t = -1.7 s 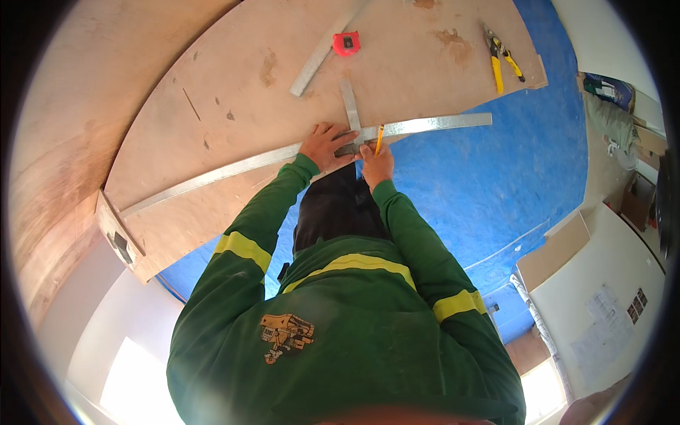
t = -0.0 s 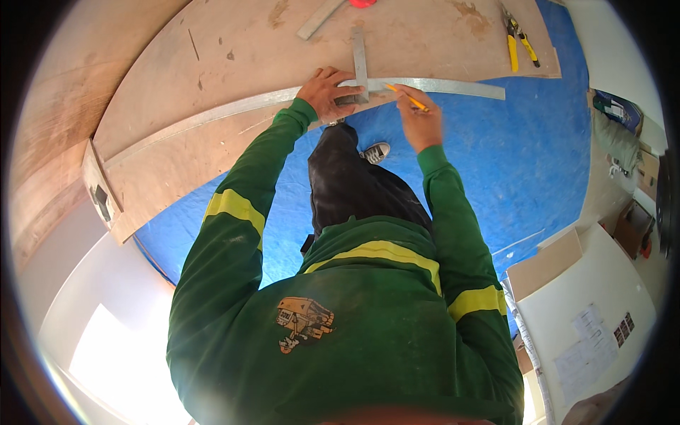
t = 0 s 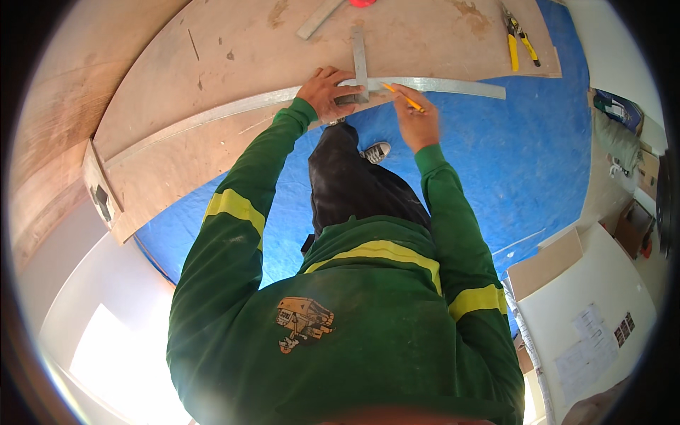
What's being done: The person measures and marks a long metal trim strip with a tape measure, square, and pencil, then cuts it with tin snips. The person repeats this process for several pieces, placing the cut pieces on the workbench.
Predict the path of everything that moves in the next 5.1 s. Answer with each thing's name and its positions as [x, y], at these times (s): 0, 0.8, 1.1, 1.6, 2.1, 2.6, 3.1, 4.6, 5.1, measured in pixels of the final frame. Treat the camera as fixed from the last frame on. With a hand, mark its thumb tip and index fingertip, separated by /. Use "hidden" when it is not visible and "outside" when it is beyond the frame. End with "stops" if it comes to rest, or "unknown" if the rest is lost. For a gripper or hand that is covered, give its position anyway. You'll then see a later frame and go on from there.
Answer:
long metal trim strip: [285, 96] [285, 95] [267, 88] [267, 88] [312, 89] [431, 42] [570, 16] hidden hidden
metal try square: [360, 69] [361, 68] [359, 72] [325, 40] stops
yellow pencil: [404, 98] [387, 95] [398, 112] [380, 8] stops
yellow-handled tin snips: [516, 36] [516, 36] [516, 36] [516, 36] [510, 35] [584, 89] [565, 134] [581, 90] [583, 102]
left hand: [349, 105]/[363, 89] [351, 106]/[363, 90] [350, 107]/[361, 91] [320, 90]/[328, 73] [328, 112]/[333, 92] [418, 62]/[426, 47] [535, 26]/[514, 6] [574, 40]/[543, 22] [574, 52]/[543, 35]
right hand: [397, 93]/[395, 87] [381, 94]/[379, 83] [391, 111]/[388, 108] [418, 44]/[431, 46] [497, 54]/[525, 41] [563, 107]/[562, 96] [538, 140]/[523, 133] [546, 119]/[554, 100] [547, 125]/[551, 115]

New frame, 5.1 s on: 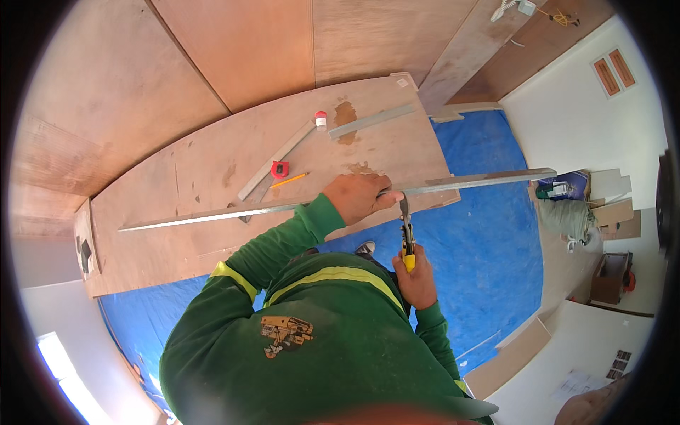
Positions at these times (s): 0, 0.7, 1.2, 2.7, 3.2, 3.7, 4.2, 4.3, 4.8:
long metal trim strip: [345, 199] [338, 189] [349, 175] [349, 212] [346, 189] [334, 191] [304, 208] [289, 213] [278, 212]
yellow-handled tin snips: [407, 236] [402, 218] [400, 232] [404, 227] [399, 207] [383, 188] stops
left hand: [398, 198]/[380, 190] [397, 197]/[381, 179] [381, 174]/[386, 162] [383, 200]/[390, 191] [380, 178]/[383, 166] [378, 192]/[381, 175] [383, 213]/[384, 197] [381, 218]/[384, 204] [360, 211]/[364, 195]
right hand: [396, 258]/[405, 249] [389, 234]/[393, 237] [386, 252]/[395, 245] [393, 241]/[399, 239] [387, 227]/[396, 223] [450, 189]/[436, 176] [545, 164]/[524, 168] [400, 169]/[399, 165] [524, 172]/[507, 181]

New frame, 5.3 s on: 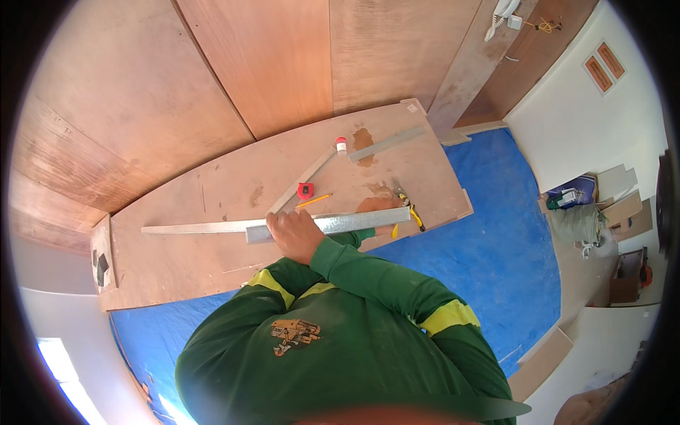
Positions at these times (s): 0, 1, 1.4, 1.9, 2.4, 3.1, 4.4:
long metal trim strip: [242, 226] [293, 235] [280, 218] [290, 236] [294, 234] [279, 238] [249, 237]
left hand: [386, 234]/[386, 219] [342, 240]/[338, 230] [321, 220]/[316, 211] [314, 247]/[309, 237] [298, 243]/[292, 234] [298, 244]/[292, 234] [325, 261]/[321, 240]
right hand: [281, 221]/[284, 206] [559, 153]/[553, 154] [371, 192]/[371, 180] [492, 167]/[487, 168] [525, 174]/[515, 184] [403, 191]/[403, 179] [386, 169]/[375, 175]

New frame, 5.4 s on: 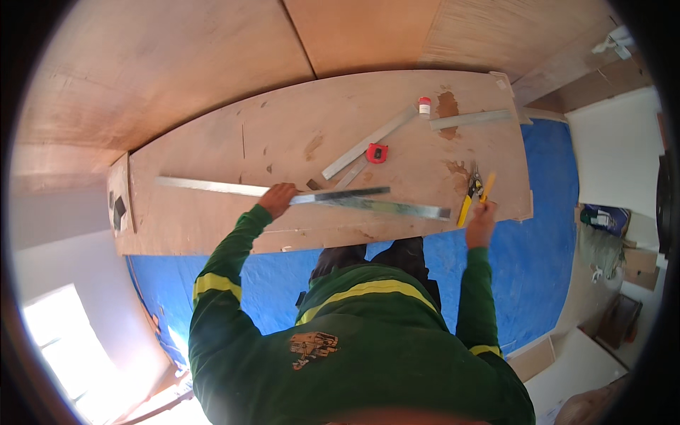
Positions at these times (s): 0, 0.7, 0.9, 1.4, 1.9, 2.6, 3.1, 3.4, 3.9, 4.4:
long metal trim strip: [297, 198] [265, 130] stops
short metal trim strip: [338, 194] [298, 110] [391, 153] [424, 200] [417, 199] [448, 201] stops
metal try square: [345, 181] [345, 181] [345, 181] [344, 182] [343, 203] [378, 200] [369, 194] [366, 195] [360, 192] [356, 193]
yellow pencil: [487, 189] [469, 238] [438, 220] [425, 212] [415, 208] [604, 387] hidden hidden hidden hidden
left hand: [290, 201]/[295, 191] [294, 155]/[280, 146] [382, 200]/[366, 184] [359, 206]/[362, 189] [330, 229]/[328, 214] [382, 223]/[370, 211] [366, 214]/[358, 203] [367, 213]/[357, 199] [361, 211]/[355, 203] [345, 213]/[344, 205]
right hand: [478, 206]/[479, 205] [459, 249]/[460, 251] [425, 224]/[429, 224] [407, 218]/[407, 223] [398, 216]/[399, 218] unknown

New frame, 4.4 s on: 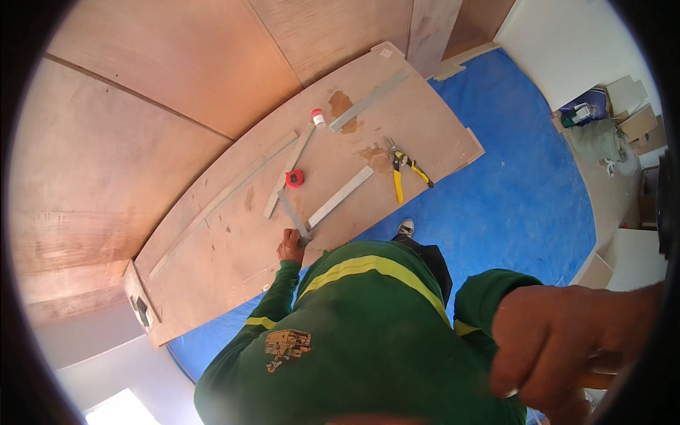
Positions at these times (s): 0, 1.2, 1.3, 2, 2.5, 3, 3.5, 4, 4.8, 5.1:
short metal trim strip: [340, 197] [331, 203] [329, 204] [328, 205] [328, 208] [328, 208] [329, 207] [334, 226] [323, 200] [323, 200]
metal try square: [296, 219] [356, 172] [356, 169] [355, 169] [356, 168] [356, 167] [344, 186] [306, 258] [322, 173] [304, 168]
yellow pencil: [597, 380] [446, 164] [437, 171] [392, 177] [371, 175] [372, 173] [381, 168] [353, 217] [366, 195] [371, 186]
left hand: [303, 240]/[298, 233] [366, 197]/[362, 181] [366, 194]/[363, 179] [366, 195]/[365, 182] [366, 193]/[367, 182] [366, 192]/[367, 183] [359, 214]/[352, 202] [323, 265]/[313, 261] [346, 194]/[338, 184] [326, 176]/[314, 170]
right hand: [570, 419]/[585, 393] [449, 182]/[444, 191] [438, 177]/[434, 180] [398, 180]/[395, 175] [375, 179]/[373, 174] [379, 175]/[377, 174] [388, 178]/[383, 169] [360, 206]/[359, 202] [344, 240]/[345, 247] [369, 194]/[365, 188]

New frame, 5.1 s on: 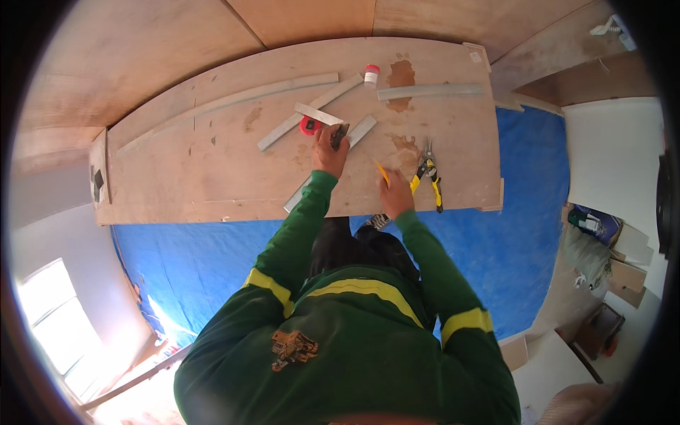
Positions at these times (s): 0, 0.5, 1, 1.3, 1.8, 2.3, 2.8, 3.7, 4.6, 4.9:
short metal trim strip: [331, 161] [335, 183] [327, 170] [325, 170] [326, 169] [325, 170] stops
short metal trim strip: [308, 109] [308, 109] [308, 109] [308, 109] [308, 109] [308, 109] [308, 109] [308, 109] [313, 110] [299, 134]
metal try square: [327, 119] [304, 165] [370, 148] [372, 145] [369, 142] [370, 141] [370, 140] [356, 153] [274, 113] [246, 131]
yellow pencil: [384, 174] [362, 166] [423, 142] [439, 184] [403, 169] [390, 161] [384, 156] [401, 169] [391, 103] [369, 112]
red tape measure: [310, 125] [310, 125] [310, 125] [310, 125] [310, 125] [310, 125] [310, 125] [310, 125] [377, 115] [376, 113]
left hand: [346, 140]/[338, 127] [326, 197]/[318, 176] [370, 183]/[374, 168] [368, 173]/[374, 164] [367, 172]/[373, 163] [369, 171]/[375, 162] [368, 171]/[375, 164] [356, 183]/[358, 170] [298, 141]/[293, 123] [266, 159]/[265, 142]
right hand: [377, 180]/[377, 172] [372, 168]/[375, 167] [410, 146]/[413, 147] [428, 188]/[429, 190] [407, 184]/[407, 177] [393, 172]/[393, 162] [387, 168]/[387, 161] [408, 185]/[409, 176] [376, 119]/[396, 105] [360, 129]/[376, 115]

